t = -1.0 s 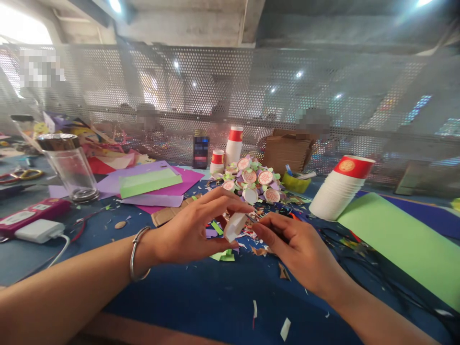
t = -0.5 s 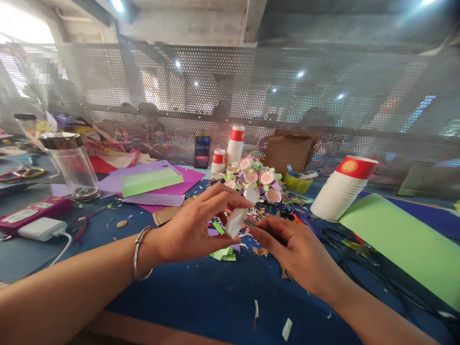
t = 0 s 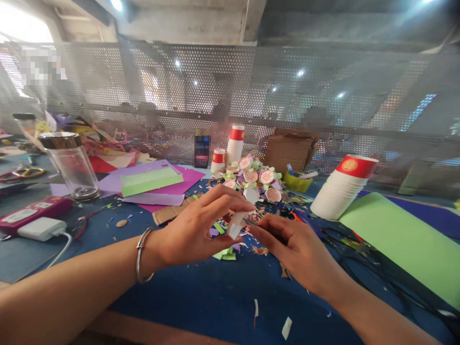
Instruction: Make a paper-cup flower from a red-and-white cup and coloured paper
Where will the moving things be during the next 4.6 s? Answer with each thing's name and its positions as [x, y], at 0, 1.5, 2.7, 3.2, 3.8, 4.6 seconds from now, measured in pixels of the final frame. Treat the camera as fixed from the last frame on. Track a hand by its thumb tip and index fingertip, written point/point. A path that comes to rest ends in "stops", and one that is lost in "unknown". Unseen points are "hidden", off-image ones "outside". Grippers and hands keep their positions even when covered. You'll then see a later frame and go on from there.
small metal scissors: [252, 222] [269, 225] [268, 223] [258, 221] [261, 230] [260, 225]
left hand: [238, 236]/[257, 212] [254, 239]/[251, 225] [253, 247]/[247, 245] [248, 226]/[237, 225] [254, 234]/[242, 233] [249, 231]/[244, 226]
right hand: [249, 227]/[255, 243] [253, 225]/[258, 232] [251, 236]/[262, 244] [252, 231]/[254, 235] [251, 236]/[266, 250] [258, 219]/[263, 234]

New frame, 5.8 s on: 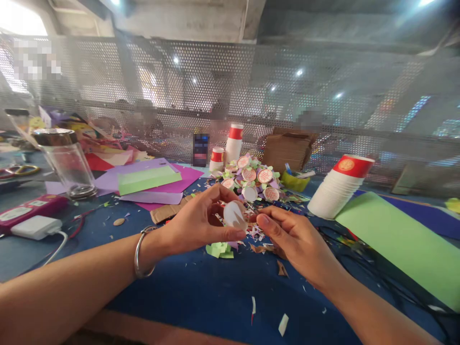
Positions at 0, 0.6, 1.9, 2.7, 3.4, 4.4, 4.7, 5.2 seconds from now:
white paper cup base: hidden hidden [185, 241] hidden hidden [180, 239] [198, 222] [215, 226]
white paper cup base: [234, 217] [235, 224] [226, 214] [225, 229] [221, 229] [216, 230] stops
left hand: [248, 237]/[237, 207] [239, 245]/[242, 213] [236, 235]/[237, 203] [235, 248]/[226, 226] [234, 242]/[217, 228] [189, 229]/[189, 229] [201, 214]/[202, 214] [214, 215]/[220, 212]
right hand: [255, 218]/[250, 225] [247, 226]/[252, 241] [249, 224]/[257, 243] [254, 214]/[261, 232] [253, 217]/[263, 233] [243, 226]/[249, 232] stops

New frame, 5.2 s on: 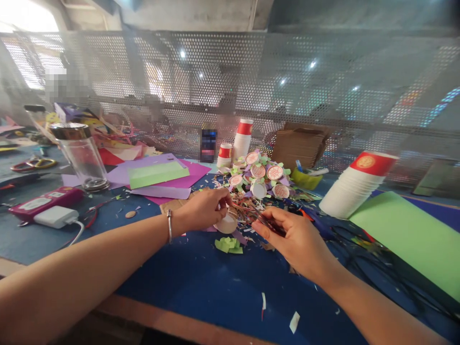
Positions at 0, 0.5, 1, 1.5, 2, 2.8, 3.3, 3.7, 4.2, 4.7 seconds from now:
white paper cup base: [226, 221] [227, 224] [230, 220] [233, 222] [232, 211] [239, 214] [237, 230] [236, 216] [232, 205] [231, 215]
white paper cup base: [228, 228] [237, 228] [246, 227] [242, 234] [244, 236] [246, 239] [248, 279] [250, 321] hidden hidden
small metal scissors: [267, 221] [267, 223] [267, 221] [257, 226] [255, 230] [261, 224] [263, 222] [263, 226] [265, 233] [265, 229]
left hand: [223, 211]/[229, 207] [222, 214]/[220, 215] [223, 207]/[223, 212] [228, 211]/[229, 212] [238, 198]/[240, 205] [254, 219]/[250, 212] [242, 228]/[248, 222] [237, 212]/[244, 208] [232, 201]/[238, 196] [235, 208]/[240, 207]
right hand: [253, 224]/[259, 230] [253, 224]/[263, 233] [253, 223]/[258, 230] [246, 230]/[252, 237] [247, 235]/[256, 242] [244, 225]/[243, 225] [247, 223]/[250, 229] [244, 227]/[247, 233] [245, 235]/[251, 242] [248, 230]/[254, 235]

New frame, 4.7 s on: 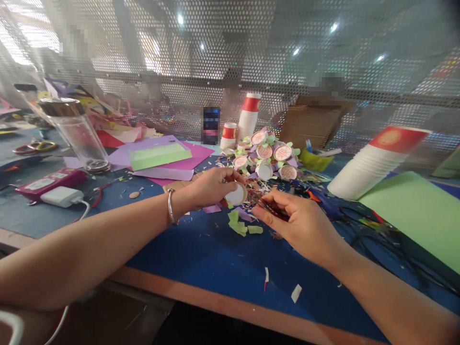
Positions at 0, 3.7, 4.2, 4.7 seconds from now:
white paper cup base: [235, 194] [236, 195] [240, 192] [252, 188]
small metal scissors: [271, 208] hidden hidden [337, 194]
left hand: [239, 188]/[245, 187] [242, 188]/[244, 187] [241, 189]/[246, 183] [255, 194]/[256, 181]

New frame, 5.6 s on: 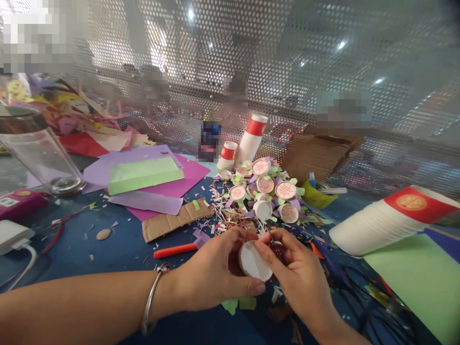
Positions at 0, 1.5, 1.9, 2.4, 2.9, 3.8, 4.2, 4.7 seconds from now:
white paper cup base: [256, 261] [249, 246] [254, 247] [255, 249] [254, 260] [260, 262] [270, 260] [263, 264]
small metal scissors: [275, 246] [284, 253] [289, 251] [290, 244] [285, 254] [286, 253] [300, 255] [294, 252]
left hand: [271, 294]/[260, 246] [257, 249]/[245, 242] [258, 241]/[250, 242] [259, 241]/[242, 241] [275, 263]/[257, 255] [262, 236]/[272, 263] [257, 231]/[260, 245] [270, 257]/[252, 267]
right hand: [256, 243]/[260, 247] [262, 249]/[261, 242] [268, 248]/[264, 242] [272, 243]/[266, 239] [269, 249]/[267, 253] [271, 250]/[272, 257] [281, 245]/[281, 253] [277, 242]/[275, 247]

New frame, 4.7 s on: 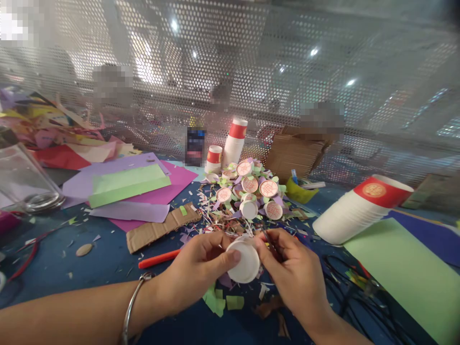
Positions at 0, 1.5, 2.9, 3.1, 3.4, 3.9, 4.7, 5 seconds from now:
white paper cup base: [243, 262] [246, 256] [237, 274] [232, 255] [225, 238] stops
small metal scissors: [272, 246] [269, 248] [257, 259] [260, 257] [249, 243] hidden hidden [239, 256]
left hand: [246, 253]/[232, 265] [236, 235]/[251, 239] [253, 271]/[249, 283] [247, 258]/[250, 265] [230, 243]/[240, 223] [217, 241]/[242, 217] [217, 242]/[246, 228] [216, 238]/[240, 215]
right hand: [256, 239]/[256, 244] [254, 242]/[254, 245] [245, 258]/[246, 259] [246, 257]/[249, 257] [247, 259]/[244, 264] [243, 261]/[238, 287] [238, 259]/[243, 298] [244, 255]/[241, 291]

